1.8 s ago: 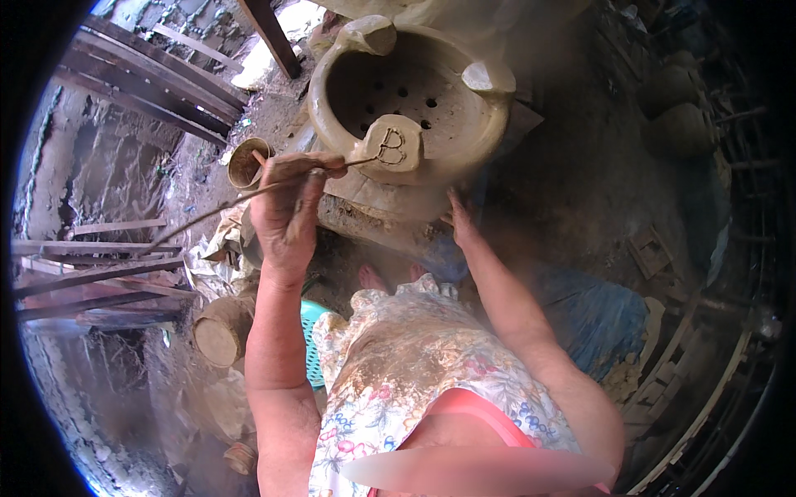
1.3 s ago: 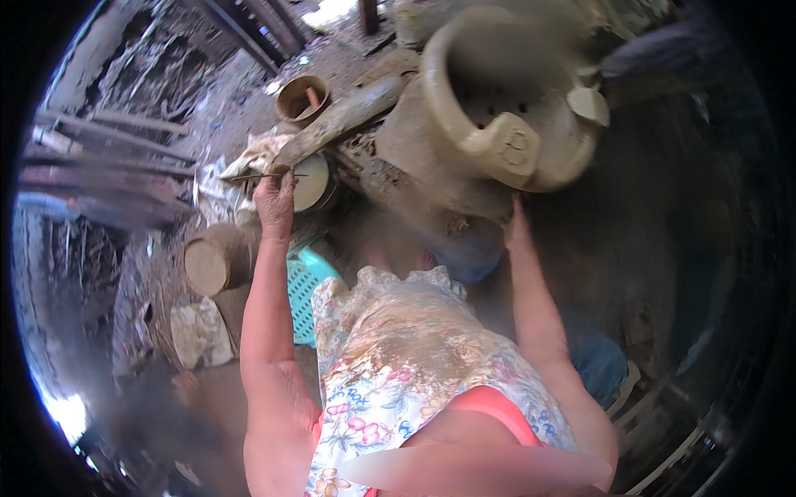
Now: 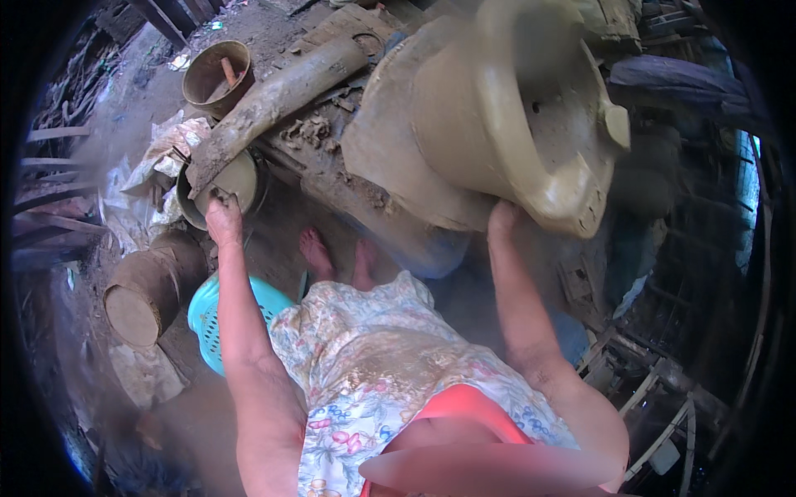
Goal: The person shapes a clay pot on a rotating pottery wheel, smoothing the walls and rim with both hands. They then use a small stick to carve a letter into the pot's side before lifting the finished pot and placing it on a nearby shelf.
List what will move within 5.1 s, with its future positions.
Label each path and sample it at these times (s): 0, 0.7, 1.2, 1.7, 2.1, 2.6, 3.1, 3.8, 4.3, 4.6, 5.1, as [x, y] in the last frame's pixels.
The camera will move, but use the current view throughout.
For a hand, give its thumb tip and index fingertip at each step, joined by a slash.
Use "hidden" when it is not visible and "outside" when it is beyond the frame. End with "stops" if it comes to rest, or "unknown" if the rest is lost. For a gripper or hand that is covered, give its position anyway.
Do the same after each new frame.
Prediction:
clay stove pot with three lugs: [516, 118] [516, 118] [516, 118] [520, 102] [513, 106] [501, 101] [500, 106] [486, 108] [494, 102] [485, 97] [483, 95]
thin carving stick: [205, 180] [204, 191] [203, 198] [234, 194] [396, 163] [406, 152] [402, 181] [378, 170] [375, 161] [379, 155] [381, 149]
clay-covered pottery wheel: [398, 149] [398, 149] [398, 149] [405, 150] [416, 168] [435, 183] [417, 192] [426, 195] [413, 193] [410, 184] [413, 184]
left hand: [233, 191]/[223, 191] [227, 180]/[222, 183] [208, 196]/[211, 199] [281, 175]/[287, 164] [418, 162]/[422, 156] [419, 147]/[426, 142] [418, 166]/[425, 164] [401, 150]/[406, 151] [393, 151]/[399, 147] [397, 144]/[403, 140] [405, 141]/[408, 139]
right hand: [493, 194]/[501, 186] [507, 181]/[523, 178] [506, 187]/[523, 186] [503, 179]/[497, 178] [462, 205]/[446, 191] [538, 189]/[511, 176] [456, 205]/[440, 191] [533, 166]/[505, 151] [444, 207]/[424, 197] [482, 203]/[459, 197] [483, 186]/[462, 178]

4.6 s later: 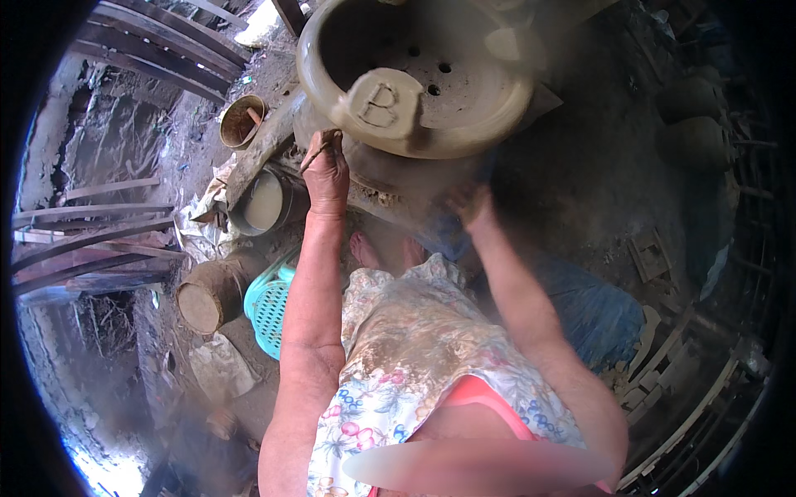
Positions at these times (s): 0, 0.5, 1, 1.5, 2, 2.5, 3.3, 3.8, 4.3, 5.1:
thin carving stick: [321, 149] [322, 144] [329, 154] [328, 166] [339, 180] [312, 185] [277, 118] [308, 120] [301, 145] [329, 154]
clay-covered pottery wheel: [398, 170] [400, 170] [402, 180] [401, 181] [398, 181] [350, 144] stops
left hand: [335, 137]/[334, 133] [342, 134]/[341, 131] [344, 141]/[347, 134] [345, 152]/[345, 150] [356, 168]/[359, 163] [341, 187]/[344, 188] [277, 109]/[282, 109] [304, 109]/[309, 112] [291, 129]/[296, 131] [315, 124]/[318, 129]
right hand: [477, 174]/[462, 175] [469, 156]/[460, 157] [459, 189]/[446, 189] [497, 128]/[484, 127] [435, 183]/[429, 183] [401, 201]/[386, 209] [421, 182]/[397, 202] [420, 183]/[396, 201] [396, 181]/[369, 196] [403, 180]/[380, 194]

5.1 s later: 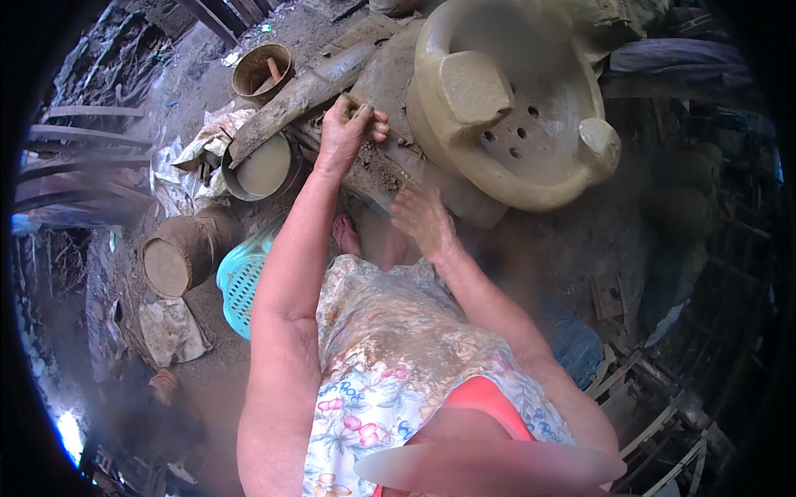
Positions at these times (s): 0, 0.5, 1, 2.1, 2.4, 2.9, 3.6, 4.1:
thin carving stick: [373, 139] [363, 151] [351, 117] [354, 122] [360, 135] [352, 132] [385, 165] [366, 169]
clay-covered pottery wheel: [400, 134] [400, 134] [400, 134] [422, 166] [421, 167] [426, 173] stops
left hand: [369, 102]/[369, 108] [358, 143]/[360, 145] [361, 115]/[362, 117] [366, 119]/[366, 119] [371, 133]/[369, 133] [366, 130]/[365, 132] [397, 164]/[396, 166] [389, 174]/[388, 174]
right hand: [438, 187]/[405, 192] [417, 203]/[412, 205] [456, 188]/[414, 198] [493, 191]/[478, 180] [481, 192]/[472, 185] [468, 195]/[462, 183] [456, 205]/[439, 190] [450, 227]/[447, 220]

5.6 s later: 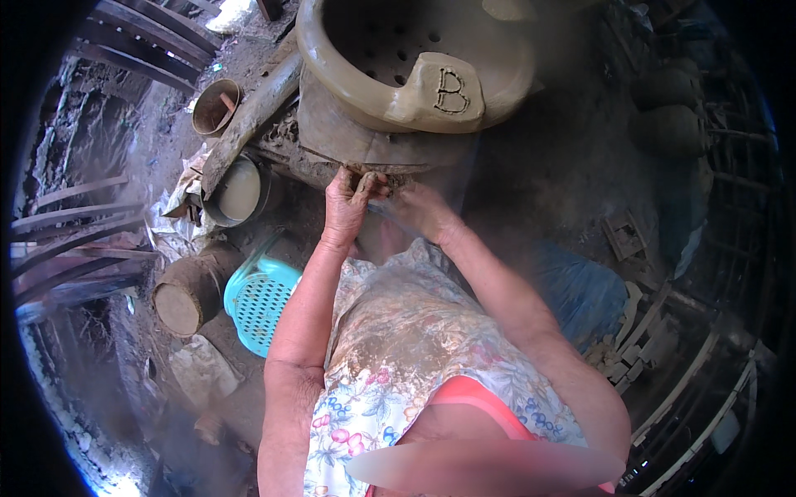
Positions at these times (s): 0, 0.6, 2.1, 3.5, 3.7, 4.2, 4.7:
thin carving stick: [358, 173] [299, 129] [348, 171] [308, 135] [325, 142] [358, 157] [352, 173]
left hand: [367, 171]/[365, 170] [306, 122]/[305, 123] [348, 159]/[352, 159] [309, 127]/[313, 126] [333, 134]/[338, 135] [365, 141]/[366, 132] [352, 166]/[354, 165]
right hand: [407, 185]/[398, 186] [449, 149]/[442, 143] [399, 178]/[387, 177] [442, 155]/[431, 151] [436, 156]/[426, 154] [416, 162]/[405, 161] [393, 184]/[389, 182]

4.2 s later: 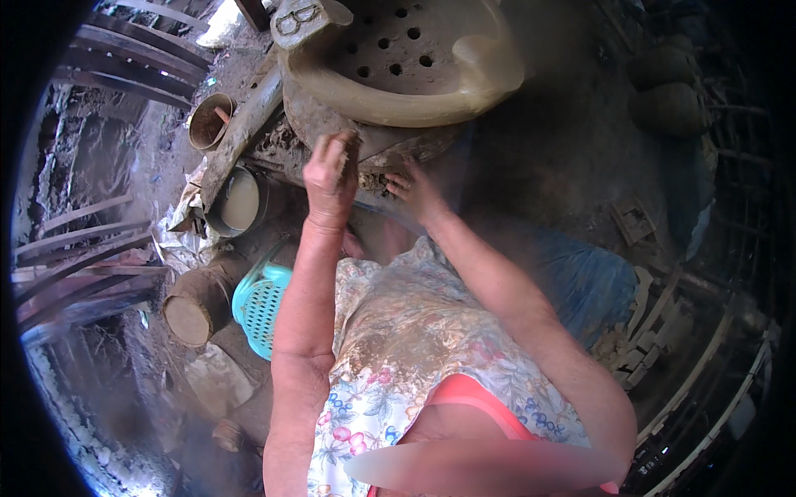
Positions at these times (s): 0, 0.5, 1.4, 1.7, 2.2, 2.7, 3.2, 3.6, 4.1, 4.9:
thin carving stick: [345, 159] [344, 175] [285, 150] [305, 147] [307, 145] [330, 164] [319, 131] [303, 145] [282, 180] [278, 140]
left hand: [350, 142]/[350, 134] [341, 169]/[344, 168] [285, 144]/[286, 142] [303, 142]/[304, 142] [311, 139]/[311, 138] [324, 157]/[324, 158] [325, 134]/[324, 129] [302, 141]/[306, 140] [267, 163]/[267, 164] [301, 142]/[306, 144]
right hand: [409, 159]/[399, 159] [387, 183]/[383, 181] [450, 139]/[439, 140] [440, 145]/[432, 143] [416, 161]/[405, 157] [401, 174]/[391, 168] [433, 151]/[429, 142] [418, 158]/[413, 149] [390, 175]/[380, 174] [414, 169]/[393, 171]

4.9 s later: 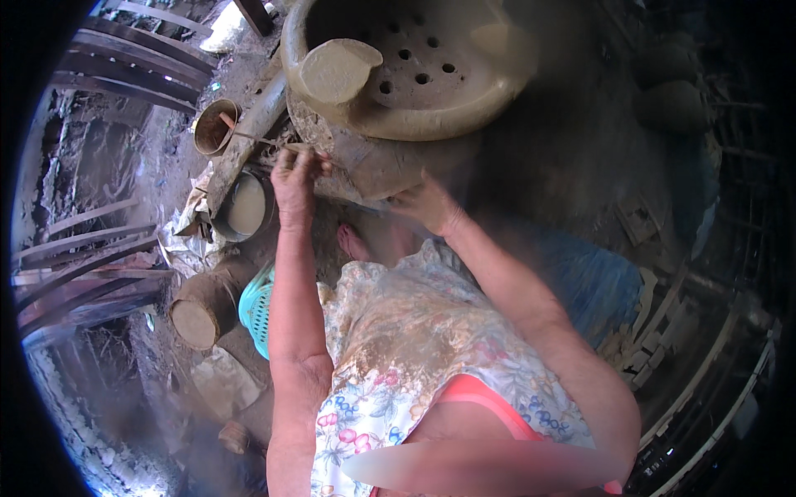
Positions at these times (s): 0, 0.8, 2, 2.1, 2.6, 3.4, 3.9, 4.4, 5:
clay stove pot with three lugs: [407, 62] [425, 55] [470, 61] [470, 61] [451, 56] [441, 68] [443, 61] [452, 55] [443, 44]
thin carving stick: [284, 147] [218, 222] [252, 211] [252, 187] stops
clay-covered pottery wheel: [376, 157] [365, 137] [373, 125] [373, 125] [353, 112] [345, 122] [349, 121] [366, 126] [367, 116]
left hand: [306, 148]/[311, 150] [222, 216]/[222, 212] [256, 213]/[255, 212] [254, 203]/[254, 205] [383, 160]/[366, 127] [401, 170]/[385, 135] [404, 138]/[402, 131] [462, 188]/[462, 176] [355, 149]/[341, 119]
right hand: [418, 174]/[398, 176] [441, 153]/[432, 151] [482, 140]/[464, 138] [489, 135]/[471, 133] [478, 147]/[459, 145] [439, 148]/[417, 161] [436, 147]/[422, 145] [459, 150]/[437, 144] [455, 133]/[452, 130]

